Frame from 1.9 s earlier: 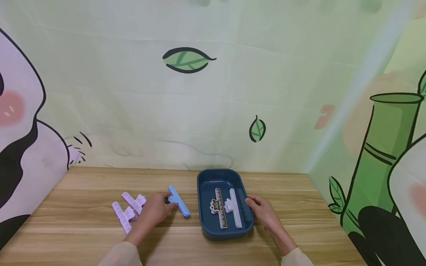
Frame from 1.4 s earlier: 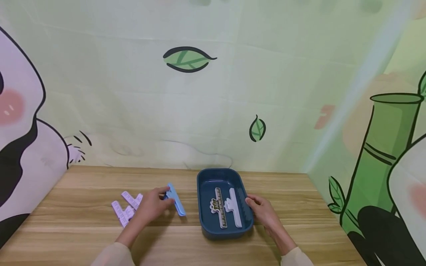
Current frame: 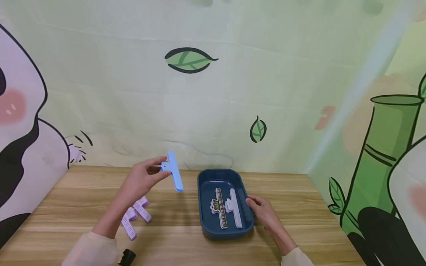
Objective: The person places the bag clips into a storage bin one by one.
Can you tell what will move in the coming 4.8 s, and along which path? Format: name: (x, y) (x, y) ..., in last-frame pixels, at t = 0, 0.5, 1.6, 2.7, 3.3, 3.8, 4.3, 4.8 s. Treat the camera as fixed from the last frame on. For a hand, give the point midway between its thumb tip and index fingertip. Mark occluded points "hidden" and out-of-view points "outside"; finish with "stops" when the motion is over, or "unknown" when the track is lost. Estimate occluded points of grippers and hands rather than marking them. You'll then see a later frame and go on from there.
light blue bag clip: (174, 170) (177, 171) (203, 181) (209, 198) (208, 202) (206, 205) stops
left hand: (170, 162) (172, 163) (198, 172) (208, 186) (208, 190) (202, 187) (190, 185) (172, 184)

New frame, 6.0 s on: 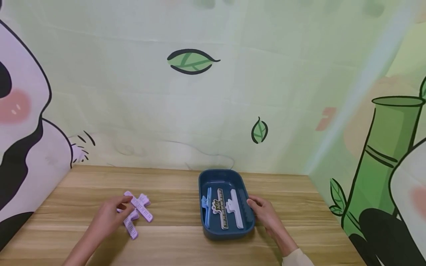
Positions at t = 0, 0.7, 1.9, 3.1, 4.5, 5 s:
purple bag clip: (128, 222) (130, 223) (133, 221) (142, 207) (166, 204) (187, 202)
left hand: (138, 198) (139, 202) (139, 201) (143, 190) (165, 191) (184, 189)

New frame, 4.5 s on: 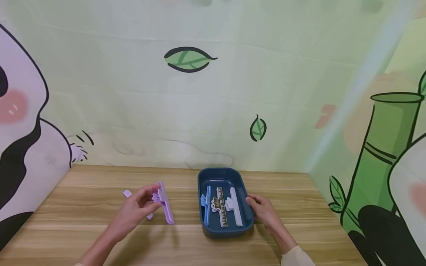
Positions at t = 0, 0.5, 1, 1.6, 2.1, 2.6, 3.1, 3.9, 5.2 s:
purple bag clip: (164, 202) (185, 200) (205, 198) (220, 196) (230, 197) (235, 206) stops
left hand: (163, 190) (183, 188) (202, 186) (217, 184) (227, 185) (230, 188) (226, 185) (192, 177) (145, 180)

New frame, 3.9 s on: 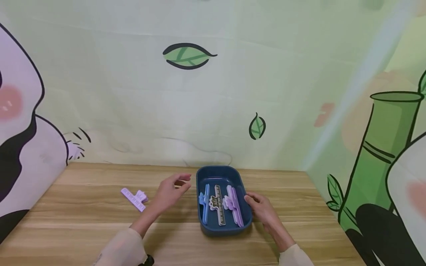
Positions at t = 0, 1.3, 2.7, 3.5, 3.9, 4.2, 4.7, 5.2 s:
purple bag clip: (135, 200) (135, 200) (140, 204) (142, 204) (146, 202) (147, 200) (149, 195) (150, 191)
left hand: (191, 176) (143, 178) (148, 189) (149, 190) (150, 188) (149, 186) (152, 180) (154, 176)

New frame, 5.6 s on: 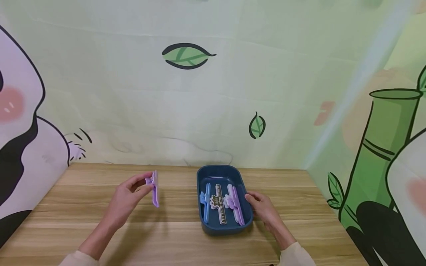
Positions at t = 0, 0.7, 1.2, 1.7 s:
purple bag clip: (154, 188) (171, 191) (187, 192) (203, 192)
left hand: (156, 174) (172, 178) (187, 178) (201, 180)

